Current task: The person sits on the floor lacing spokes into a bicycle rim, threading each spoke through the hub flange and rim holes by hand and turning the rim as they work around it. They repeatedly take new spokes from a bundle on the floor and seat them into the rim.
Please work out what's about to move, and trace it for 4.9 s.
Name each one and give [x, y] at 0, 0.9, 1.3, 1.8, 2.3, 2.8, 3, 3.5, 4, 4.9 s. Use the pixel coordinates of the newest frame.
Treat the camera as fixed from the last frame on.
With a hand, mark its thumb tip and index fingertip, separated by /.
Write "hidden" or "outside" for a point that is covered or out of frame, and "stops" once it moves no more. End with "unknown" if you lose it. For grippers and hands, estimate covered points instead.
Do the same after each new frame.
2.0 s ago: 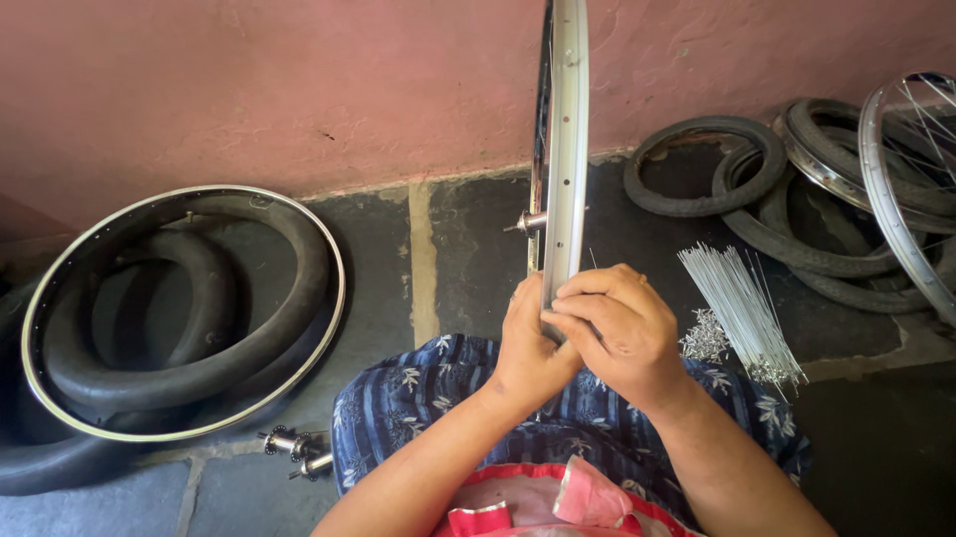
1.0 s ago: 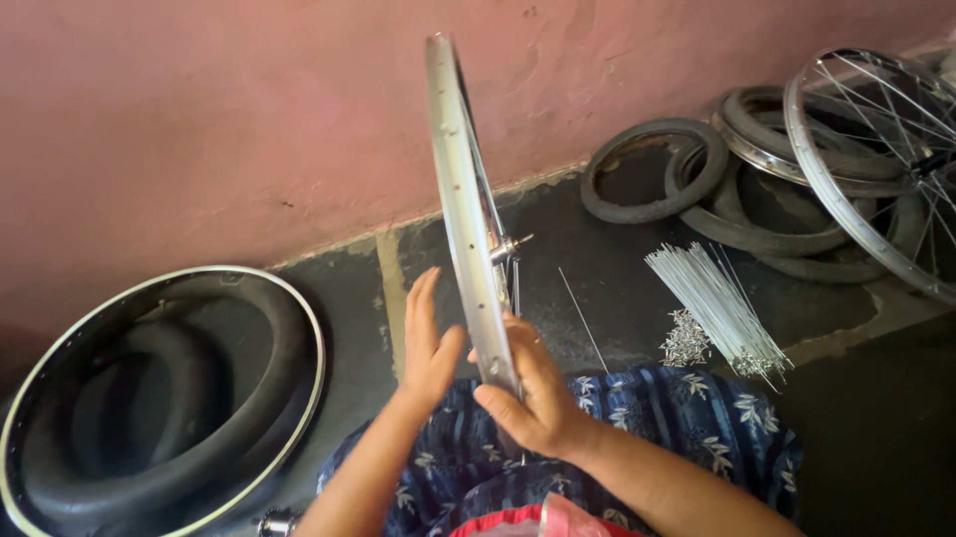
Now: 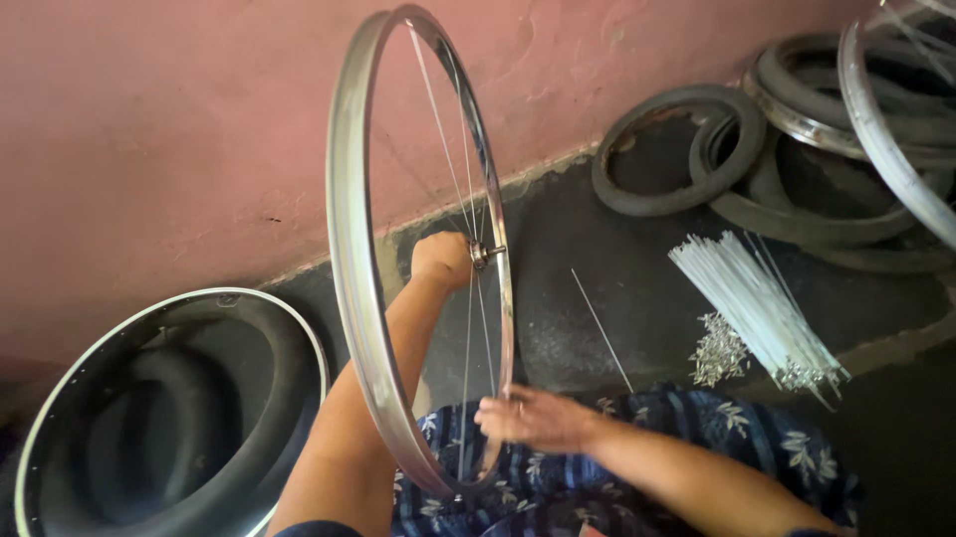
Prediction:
partly laced silver bicycle wheel: [426, 254] [446, 289] [407, 229] [432, 262] [451, 253] [420, 268] [422, 273] [471, 271] [433, 254] [445, 281]
left hand: [469, 263]/[464, 259] [469, 294]/[467, 283] [448, 235]/[447, 230] [474, 266]/[475, 262] [463, 254]/[460, 250] [472, 266]/[467, 265] [473, 273]/[470, 269] [487, 274]/[487, 272] [464, 249]/[466, 249] [474, 275]/[479, 271]
right hand: [513, 429]/[482, 428] outside/[398, 499] [518, 429]/[489, 435] [490, 335]/[476, 245] [430, 501]/[408, 482] [523, 388]/[510, 383] [533, 323]/[513, 310] [410, 454]/[372, 402] [502, 450]/[499, 447] [605, 337]/[607, 326]

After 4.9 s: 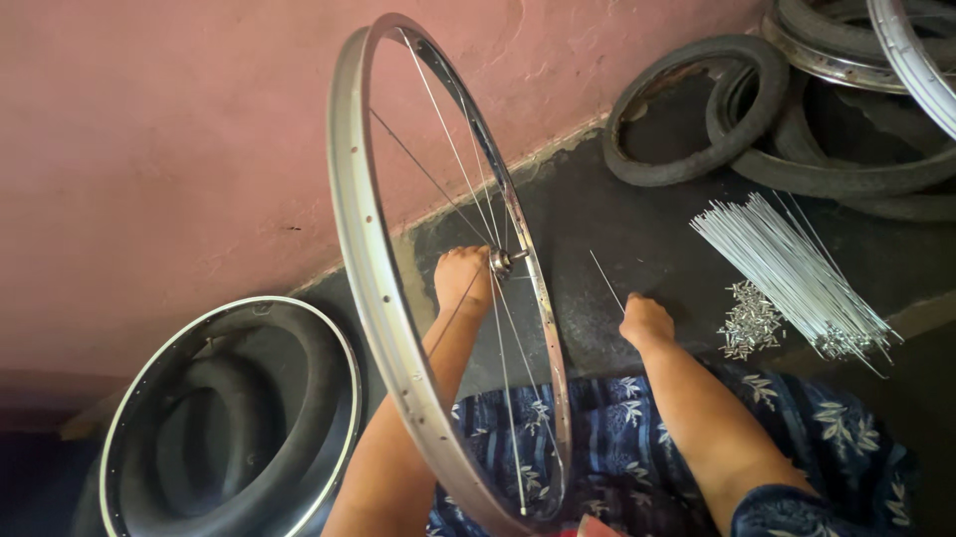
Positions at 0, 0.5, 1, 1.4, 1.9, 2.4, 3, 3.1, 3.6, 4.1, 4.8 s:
partly laced silver bicycle wheel: [456, 273] [436, 302] [431, 311] [433, 312] [430, 306] [396, 314] [395, 299] [395, 301] [409, 297] [406, 295] [399, 294]
thin metal spoke: [617, 301] [628, 294] [604, 318] [582, 331] [582, 331] [582, 331] [577, 330] [553, 333] [396, 357] [398, 367] [430, 337]
left hand: [484, 264]/[489, 260] [490, 271]/[495, 268] [493, 277]/[498, 273] [486, 289]/[489, 287] [489, 295]/[489, 297] [480, 332]/[450, 308] [528, 370]/[525, 367] [509, 365]/[506, 362] [307, 433]/[319, 424] [297, 422]/[298, 422] [340, 377]/[344, 375]
right hand: [628, 316]/[630, 304] [594, 302]/[596, 297] [572, 325]/[570, 328] [546, 291]/[541, 278] [517, 303]/[504, 263] [519, 296]/[506, 274] [521, 289]/[507, 268] stops

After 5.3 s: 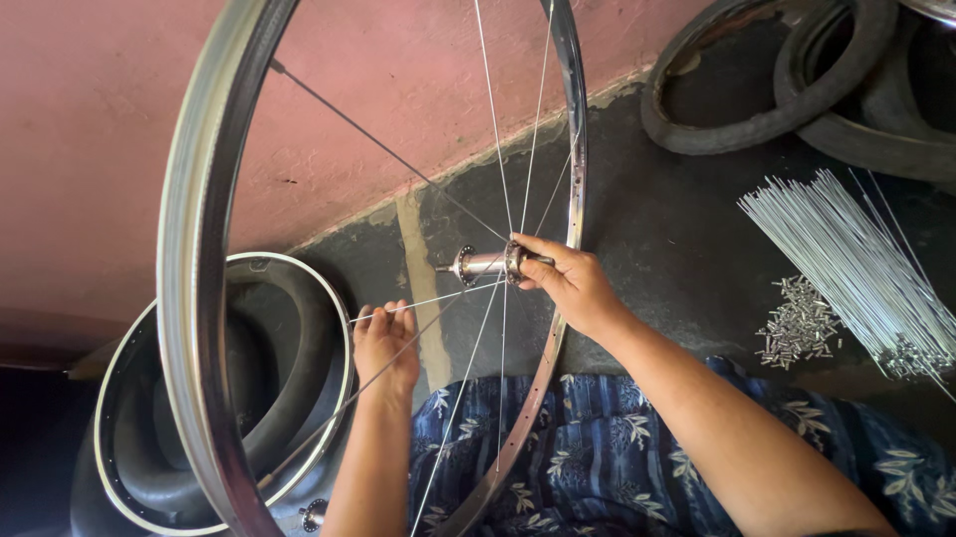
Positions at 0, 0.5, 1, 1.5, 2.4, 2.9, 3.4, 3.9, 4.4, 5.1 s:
partly laced silver bicycle wheel: [385, 264] [384, 265] [384, 268] [398, 260] [420, 273] [456, 265] [435, 265] [433, 261] [437, 265] [459, 267]
thin metal spoke: [427, 301] [429, 304] [536, 275] [570, 262] [604, 269] [631, 269] [632, 262] [633, 261] [682, 309] [477, 426]
left hand: [377, 312]/[368, 306] [380, 314]/[374, 309] [457, 302]/[450, 296] [490, 294]/[481, 248] [494, 281]/[498, 255] [510, 276]/[518, 247] [503, 279]/[510, 244] [502, 279]/[510, 247] [512, 276]/[515, 248] [512, 276]/[520, 247]
right hand: [526, 266]/[515, 237] [526, 267]/[515, 238] [528, 265]/[516, 237] [528, 260]/[515, 234] [584, 267]/[580, 272] [677, 264]/[678, 264] [687, 253]/[681, 257] [714, 241]/[702, 255] [757, 328]/[763, 324] [435, 486]/[414, 485]

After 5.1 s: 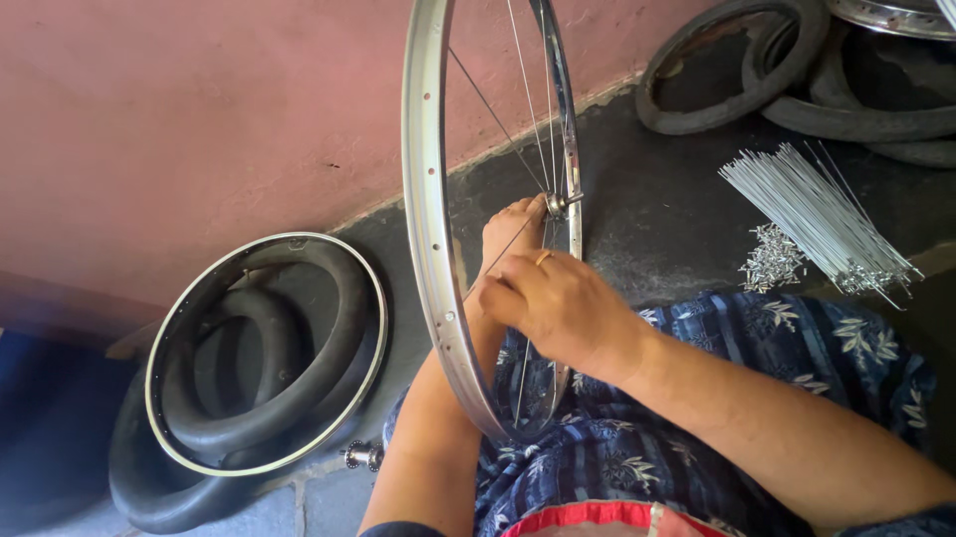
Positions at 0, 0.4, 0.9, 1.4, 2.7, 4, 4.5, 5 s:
partly laced silver bicycle wheel: [496, 209] [494, 212] [498, 214] [494, 214] [525, 203] [510, 212] [504, 200] [490, 188]
thin metal spoke: [541, 251] [512, 248] [545, 252] [540, 261] [527, 246] [519, 297] [507, 246] [510, 245]
left hand: [539, 214]/[545, 192] [549, 224]/[543, 193] [543, 217]/[551, 193] [540, 215]/[548, 196] [510, 187]/[520, 180] [484, 296]/[514, 243] [450, 316]/[446, 298] [432, 330]/[421, 321]
right hand: [508, 305]/[496, 295] [495, 271]/[501, 257] [516, 312]/[531, 287] [496, 311]/[483, 297] [518, 207]/[511, 199] [502, 231]/[514, 220] [607, 219]/[605, 208] [572, 261]/[560, 231]

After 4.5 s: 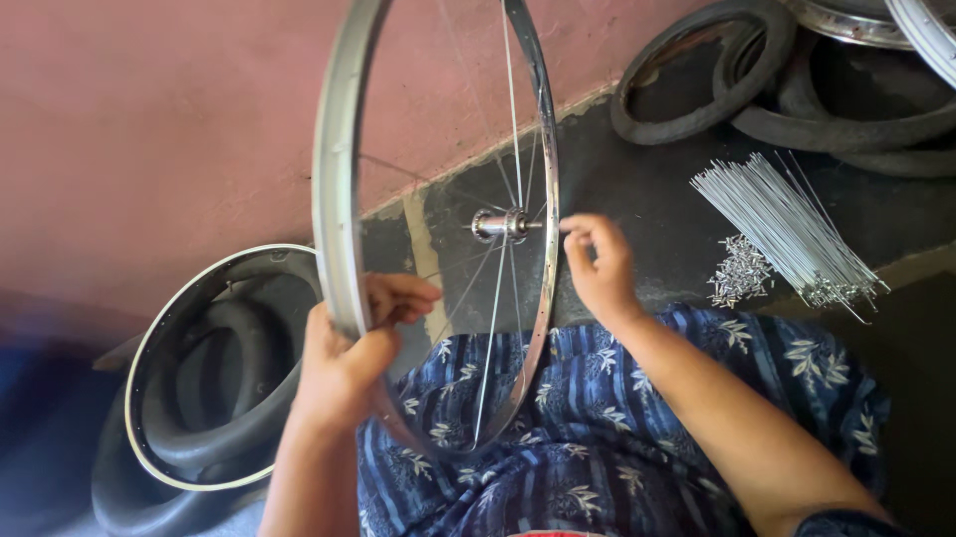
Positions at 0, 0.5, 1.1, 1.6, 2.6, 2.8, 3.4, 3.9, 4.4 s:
partly laced silver bicycle wheel: [441, 224] [433, 210] [435, 212] [453, 210] [445, 213] [448, 211] [446, 211] [458, 198] [471, 221]
thin metal spoke: [445, 270] [454, 267] [454, 281] [460, 283] [472, 269] [478, 261] [469, 242] hidden hidden
left hand: [385, 341]/[382, 323] [366, 356]/[357, 347] [387, 373]/[360, 374] [402, 381]/[376, 380] [403, 353]/[378, 353] [419, 345]/[401, 341] [421, 345]/[432, 323] [475, 227]/[482, 212] [515, 352]/[489, 270]
right hand: [567, 235]/[563, 224] [537, 275]/[523, 246] [537, 280]/[514, 241] [540, 279]/[517, 237] [672, 203]/[660, 198] [721, 224]/[724, 225] [727, 231]/[738, 227] [600, 296]/[596, 289] [535, 453]/[528, 444]

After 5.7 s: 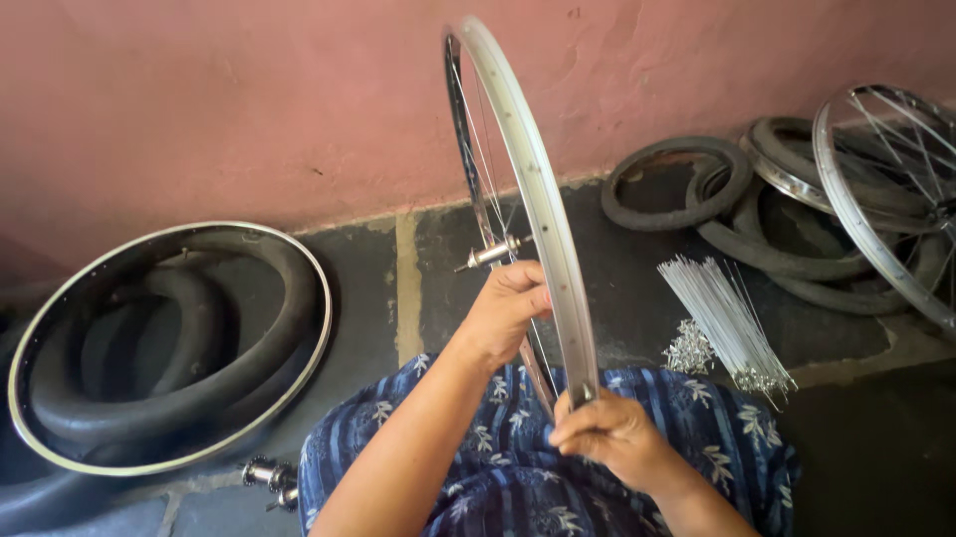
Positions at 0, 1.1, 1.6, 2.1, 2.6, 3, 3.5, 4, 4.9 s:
left hand: [557, 289]/[563, 287] [561, 287]/[572, 279] [561, 282]/[571, 276] [558, 283]/[570, 279] [560, 281]/[574, 277] [552, 294]/[567, 271] [553, 288]/[575, 273] [560, 282]/[579, 277] [551, 284]/[569, 287]
right hand: [560, 453]/[555, 446] [578, 290]/[575, 275] [574, 285]/[577, 277] [571, 296]/[569, 286] [583, 305]/[573, 282] [580, 312]/[570, 289] [580, 308]/[573, 285] [585, 334]/[620, 299] [583, 366]/[618, 335]

